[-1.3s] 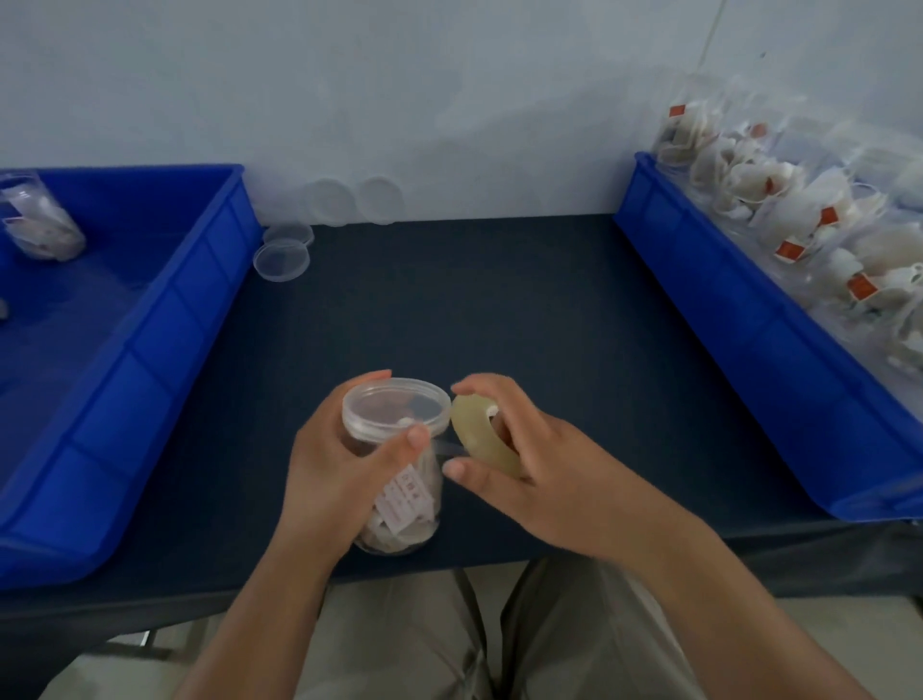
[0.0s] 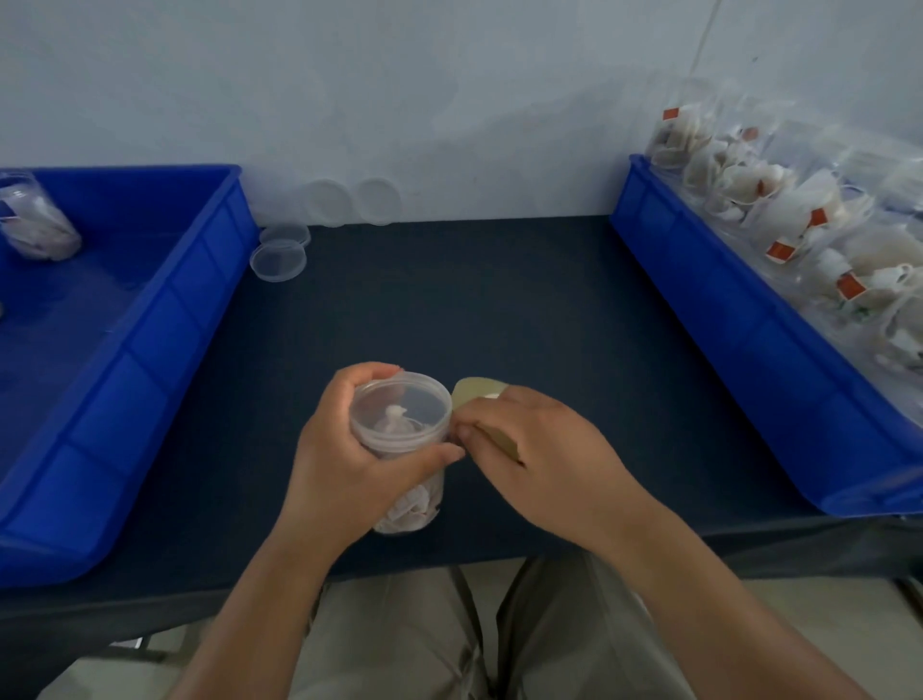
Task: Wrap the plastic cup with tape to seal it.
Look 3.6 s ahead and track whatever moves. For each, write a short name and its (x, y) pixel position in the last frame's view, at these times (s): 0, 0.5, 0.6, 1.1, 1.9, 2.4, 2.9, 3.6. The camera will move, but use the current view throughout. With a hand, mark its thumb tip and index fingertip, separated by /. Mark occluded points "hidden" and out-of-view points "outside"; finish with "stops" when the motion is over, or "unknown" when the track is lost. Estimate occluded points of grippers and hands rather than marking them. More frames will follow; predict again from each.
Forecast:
clear lidded plastic cup with tea bags: (404, 450) (396, 418) (437, 459) (383, 442) (383, 436) (414, 443) (417, 440) (427, 432)
yellowish tape roll: (490, 414) (527, 395) (572, 374) (521, 407) stops
left hand: (453, 457)/(399, 373) (456, 431)/(384, 387) (494, 492)/(420, 414) (427, 434)/(357, 354) (419, 424)/(334, 313) (442, 417)/(363, 316) (437, 402)/(379, 314) (411, 388)/(400, 325)
right hand: (465, 428)/(448, 432) (463, 391)/(453, 401) (509, 360)/(501, 371) (465, 437)/(453, 389) (451, 406)/(457, 376) (430, 399)/(430, 356) (435, 403)/(441, 353) (451, 417)/(457, 358)

